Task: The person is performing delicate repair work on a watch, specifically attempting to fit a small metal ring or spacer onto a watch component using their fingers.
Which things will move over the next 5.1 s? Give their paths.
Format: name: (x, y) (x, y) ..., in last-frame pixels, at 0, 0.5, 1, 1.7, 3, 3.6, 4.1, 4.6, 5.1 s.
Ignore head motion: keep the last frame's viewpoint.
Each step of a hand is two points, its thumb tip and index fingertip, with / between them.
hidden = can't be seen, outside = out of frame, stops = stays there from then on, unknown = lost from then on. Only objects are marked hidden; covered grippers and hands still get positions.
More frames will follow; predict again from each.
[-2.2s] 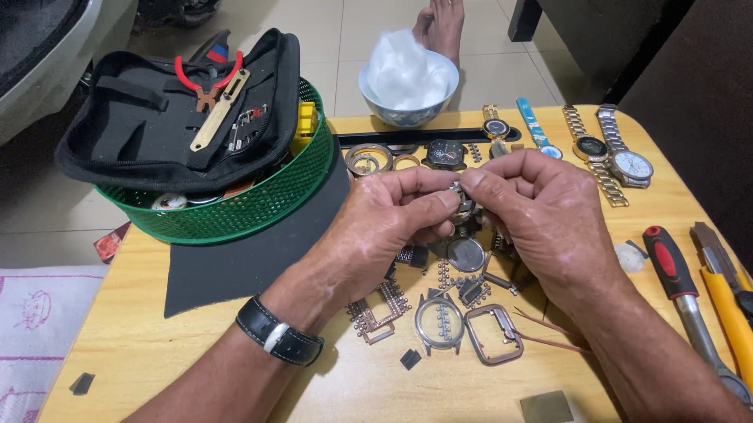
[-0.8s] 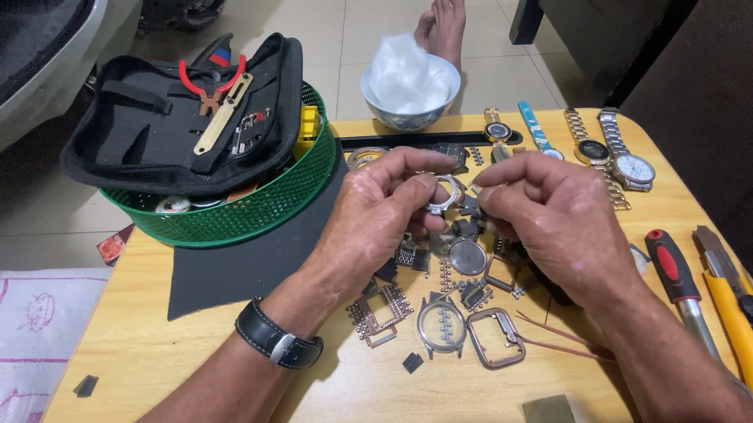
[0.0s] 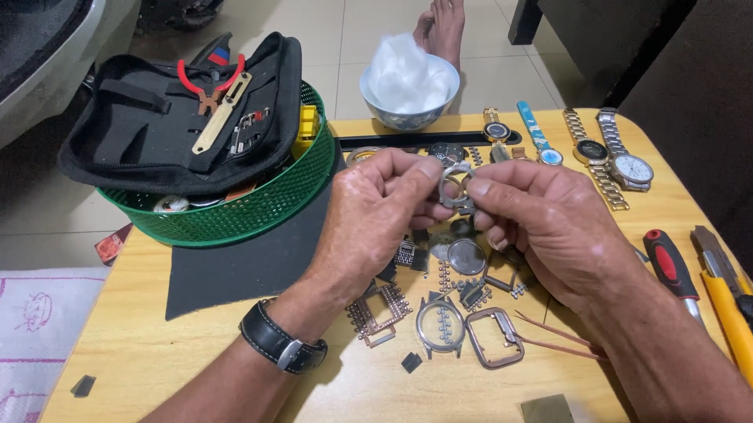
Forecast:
silver watch case: (456, 187) (461, 175) (454, 190) (461, 200) (461, 203) (465, 200) (465, 205) stops
small dark sandpaper piece: hidden hidden (488, 167) (469, 189) (468, 188) (481, 177) (469, 191) stops
left hand: (434, 174)/(440, 174) (444, 175)/(452, 161) (442, 189)/(447, 176) (451, 204)/(456, 198) (453, 205)/(455, 201) (453, 204)/(455, 199) (455, 213)/(456, 206) stops
right hand: (480, 190)/(469, 186) (492, 176)/(478, 172) (505, 165)/(492, 150) (480, 187)/(479, 177) (479, 187)/(476, 178) (494, 177)/(488, 162) (480, 193)/(473, 180) stops

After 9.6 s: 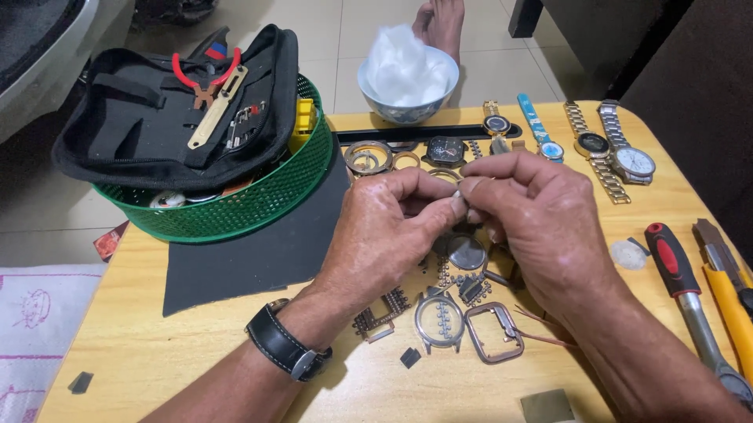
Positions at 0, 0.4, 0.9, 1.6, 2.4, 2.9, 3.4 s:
small dark sandpaper piece: (473, 180) (476, 178) (479, 181) (464, 192) (467, 191) (461, 199) (459, 198)
right hand: (471, 192)/(466, 175) (490, 176)/(483, 159) (487, 181)/(482, 166) (476, 188)/(471, 160) (479, 188)/(478, 161) (471, 195)/(469, 169) (470, 195)/(467, 171)

